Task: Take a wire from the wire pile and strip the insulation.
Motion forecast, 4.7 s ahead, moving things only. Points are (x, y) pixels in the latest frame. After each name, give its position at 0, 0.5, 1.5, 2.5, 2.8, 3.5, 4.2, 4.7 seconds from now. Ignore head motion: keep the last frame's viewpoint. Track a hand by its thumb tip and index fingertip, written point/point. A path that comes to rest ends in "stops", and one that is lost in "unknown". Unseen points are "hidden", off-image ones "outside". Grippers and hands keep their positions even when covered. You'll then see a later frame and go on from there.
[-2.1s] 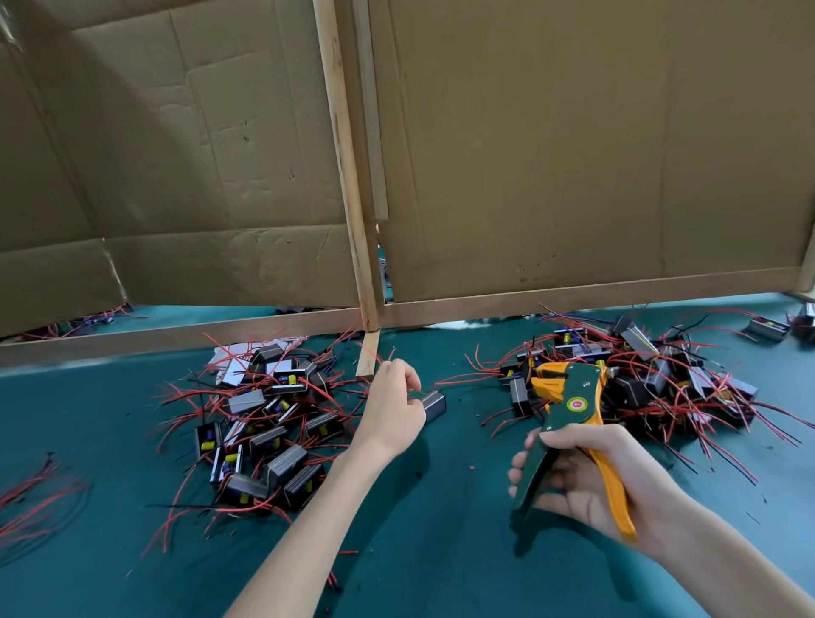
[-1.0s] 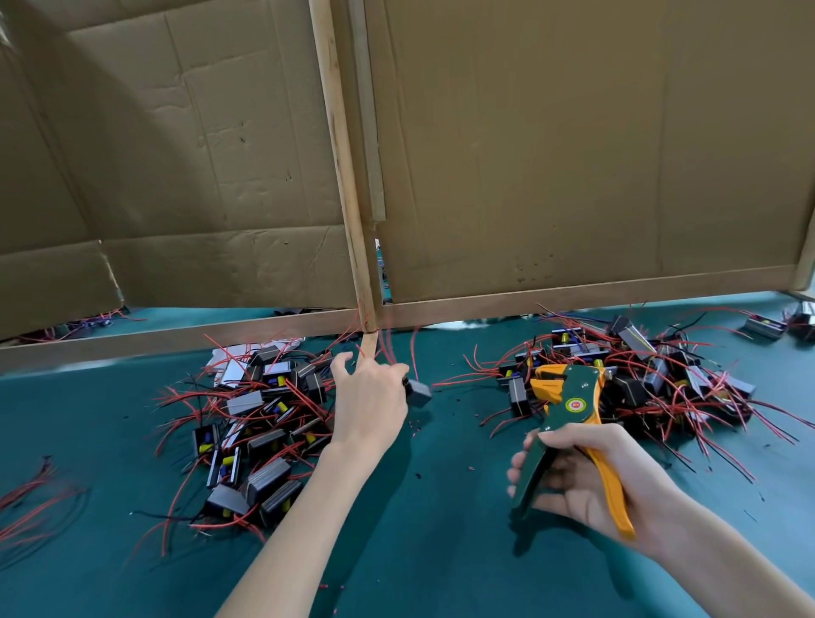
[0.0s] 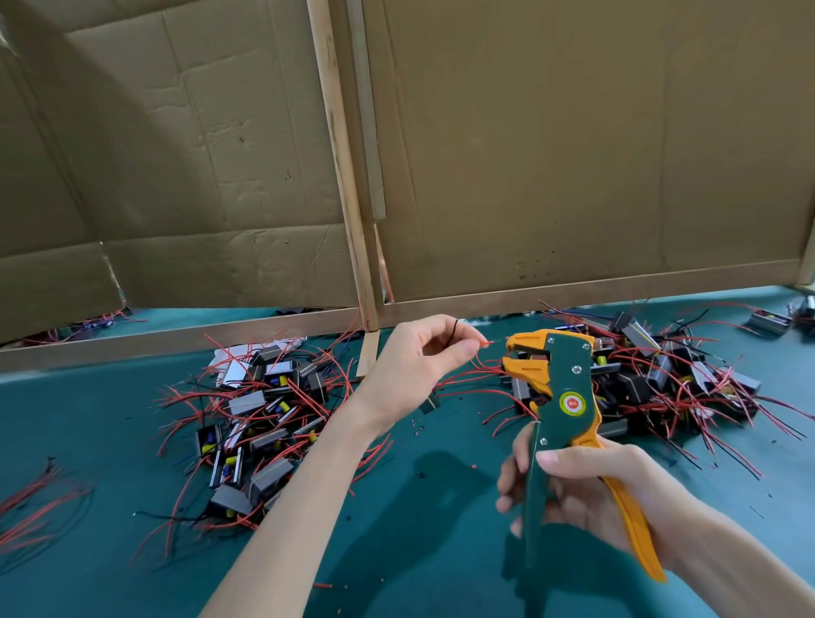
green and orange wire stripper: (573, 415) (577, 416) (575, 411) (578, 419) (579, 421) (554, 421) stops
small black module with red wires: (428, 401) (433, 403) (435, 431) (431, 415) (421, 411) hidden hidden hidden
small black module with red wires: hidden hidden hidden hidden hidden hidden (359, 418) (387, 416)
left hand: (478, 343)/(488, 346) (490, 344)/(495, 351) (468, 354)/(481, 379) (502, 343)/(504, 351) (498, 350)/(500, 359) (444, 331)/(449, 338) (511, 343)/(534, 342) (385, 426)/(370, 407)
right hand: (538, 478)/(517, 469) (542, 481)/(519, 473) (521, 452)/(542, 485) unknown

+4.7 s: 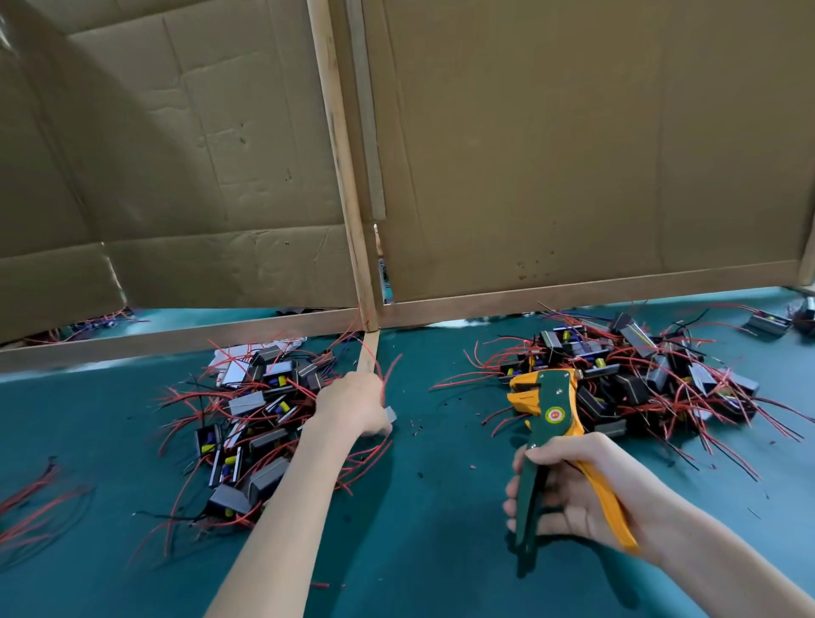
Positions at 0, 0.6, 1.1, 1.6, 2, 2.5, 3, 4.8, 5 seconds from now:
green and orange wire stripper: (555, 424) (574, 413) (573, 412) (575, 405) (569, 414) (570, 421) (562, 431) (572, 415) (560, 418)
small black module with red wires: (386, 417) (431, 421) (436, 430) (448, 397) (444, 392) (448, 398) (432, 405) (421, 402) (430, 409)
left hand: (385, 426)/(370, 408) (400, 381)/(409, 379) (440, 409)/(453, 393) (456, 361)/(455, 366) (481, 352)/(485, 362) (492, 361)/(494, 370) (475, 370)/(477, 378) (480, 360)/(496, 373) (475, 363)/(488, 380)
right hand: (527, 476)/(513, 478) (540, 449)/(524, 458) (538, 459)/(522, 459) (536, 447)/(518, 450) (534, 466)/(513, 464) (530, 475)/(519, 479) (516, 496)/(528, 504) (550, 469)/(567, 493) (521, 487)/(509, 478)

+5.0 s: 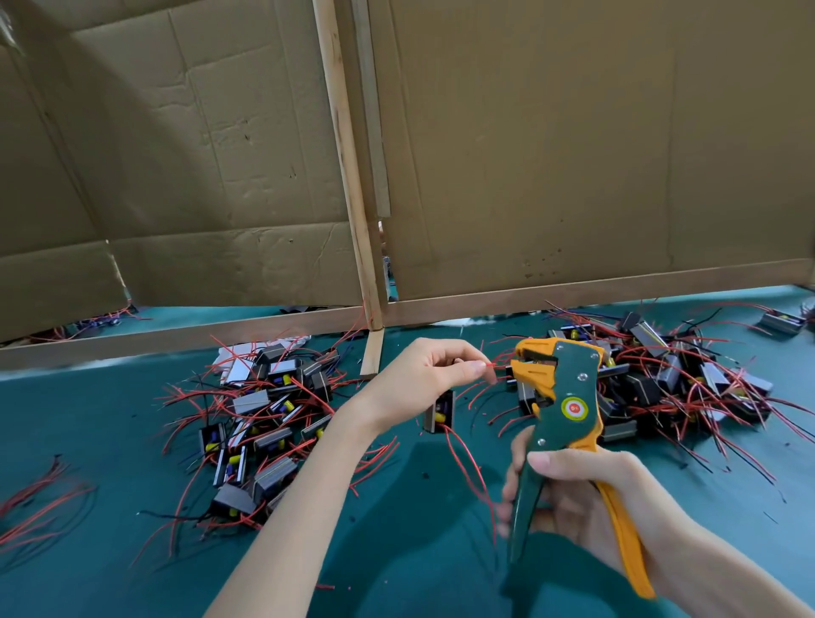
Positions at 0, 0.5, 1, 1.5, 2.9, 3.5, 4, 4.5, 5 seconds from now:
green and orange wire stripper: (574, 420) (570, 420) (569, 426) (565, 428) (559, 430) (579, 417) (594, 417) stops
small black module with red wires: (439, 410) (526, 306) (596, 318) stops
small black module with red wires: hidden (323, 434) (323, 434) (323, 434) (326, 310) (429, 371) (457, 378) (465, 388) (465, 391)
left hand: (485, 363)/(498, 380) (513, 245)/(532, 240) (539, 353)/(534, 310) (336, 414)/(348, 407) (304, 278)/(326, 279) (468, 336)/(477, 332) (506, 336)/(507, 345) (512, 343)/(512, 354) (511, 347)/(509, 357)
right hand: (534, 491)/(521, 481) (539, 470)/(514, 467) (545, 469)/(521, 475) (541, 478)/(519, 480) (538, 475)/(516, 483) (542, 479)/(517, 462) (536, 467)/(522, 461) (538, 470)/(528, 464) (536, 472)/(528, 467)

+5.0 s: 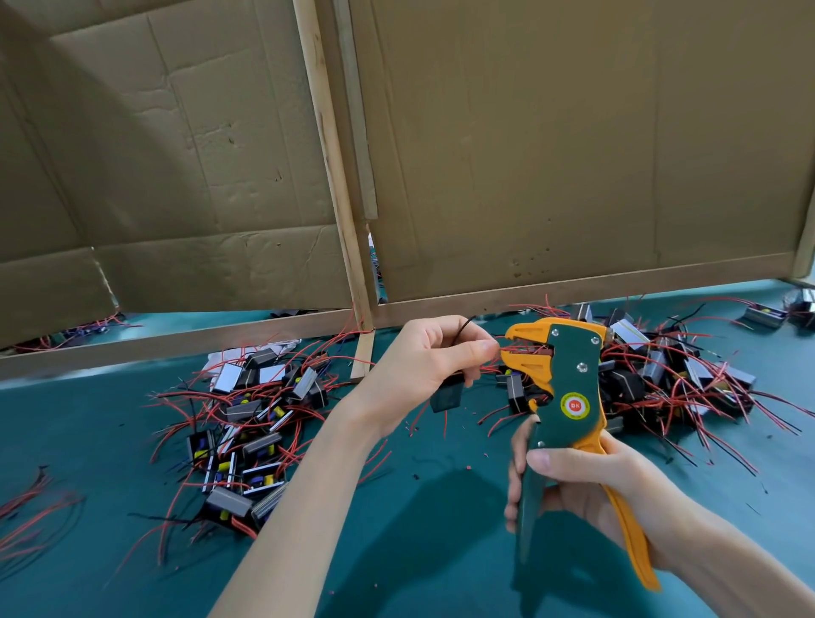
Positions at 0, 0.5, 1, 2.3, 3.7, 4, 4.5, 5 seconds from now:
green and orange wire stripper: (574, 418) (571, 421) (570, 397) (549, 423) (549, 418) (546, 416) (539, 419) (547, 410)
small black module with red wires: (447, 392) (439, 394) (424, 391) (419, 409) (611, 287) hidden hidden hidden
small black module with red wires: (307, 385) (307, 385) (307, 385) (307, 385) (307, 385) (307, 385) (303, 384) (382, 362)
left hand: (494, 347)/(493, 357) (468, 333)/(469, 355) (459, 348)/(469, 340) (473, 373)/(476, 379) (594, 292)/(609, 269) (472, 351)/(483, 328) (310, 386)/(294, 375) (400, 380)/(397, 368)
right hand: (518, 471)/(512, 466) (512, 475)/(524, 473) (528, 451)/(511, 439) (507, 491)/(501, 472) (521, 468)/(496, 467) (524, 463)/(505, 469) (527, 460)/(507, 455) (535, 449)/(512, 430)

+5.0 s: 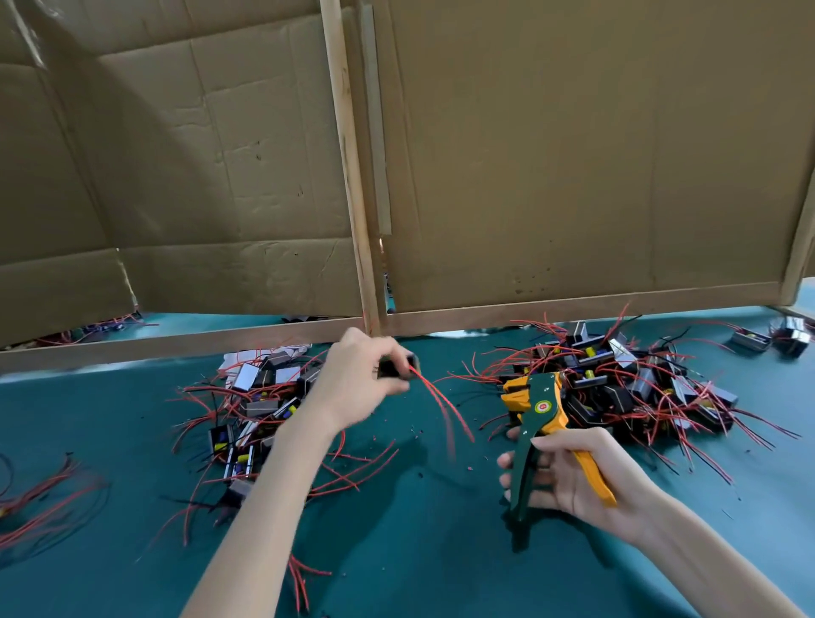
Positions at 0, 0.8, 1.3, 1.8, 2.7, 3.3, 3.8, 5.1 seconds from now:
small black module with red wires: (396, 366) (440, 464) (440, 414) (445, 412) (443, 423) (428, 411) (428, 422) (502, 350)
left hand: (409, 384)/(408, 372) (461, 433)/(456, 432) (455, 372)/(461, 380) (474, 368)/(474, 377) (464, 379)/(468, 382) (474, 371)/(481, 373) (475, 381)/(488, 378) (509, 316)/(513, 314)
right hand: (531, 451)/(510, 434) (536, 443)/(506, 427) (527, 467)/(492, 433) (516, 476)/(494, 442) (497, 475)/(504, 469) (517, 478)/(495, 460) (519, 487)/(498, 469) (507, 481)/(498, 465)

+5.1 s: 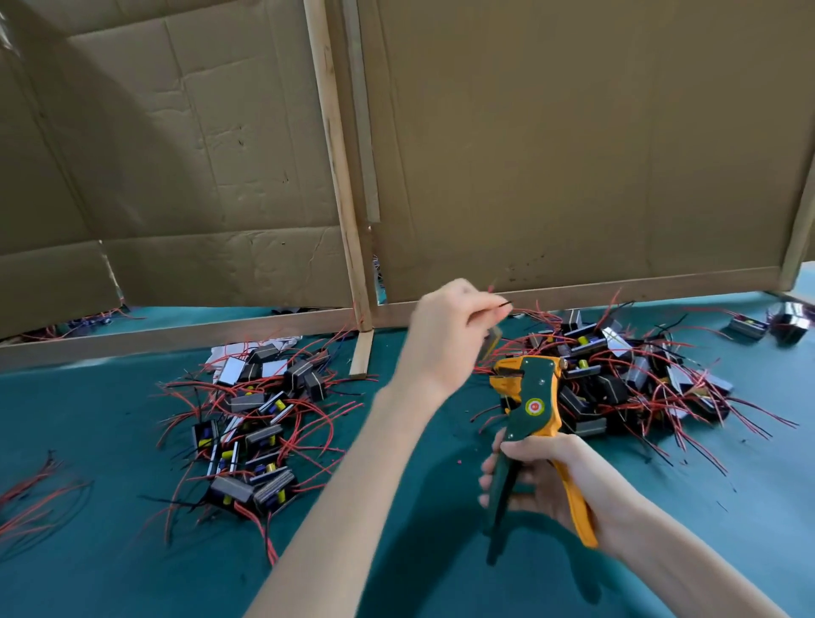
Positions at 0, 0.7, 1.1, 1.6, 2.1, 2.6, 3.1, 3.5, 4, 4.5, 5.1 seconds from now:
green and orange wire stripper: (535, 417) (546, 410) (547, 412) (547, 414) (549, 414) (539, 413) (541, 418) (535, 428) (539, 418) (550, 406) (547, 417)
small black module with red wires: (489, 342) (567, 341) stops
small black module with red wires: (312, 386) (319, 403) (323, 413) (411, 418) (418, 417) (425, 396) (420, 410) (402, 412) (420, 422) (423, 416) (426, 408)
left hand: (499, 306)/(503, 303) (315, 422)/(319, 406) (338, 370)/(336, 373) (393, 378)/(389, 377) (430, 431)/(438, 420) (440, 351)/(453, 346) (466, 361)/(472, 370) (458, 375)/(466, 382) (432, 368)/(444, 393) (420, 366)/(411, 383) (465, 351)/(480, 378)
right hand: (496, 476)/(487, 459) (513, 450)/(501, 446) (515, 449)/(503, 446) (516, 450)/(504, 448) (515, 449)/(506, 445) (500, 459)/(490, 452) (498, 466)/(487, 456) (493, 491)/(490, 473) (491, 462)/(507, 472) (504, 451)/(493, 442) (504, 473)/(490, 460)

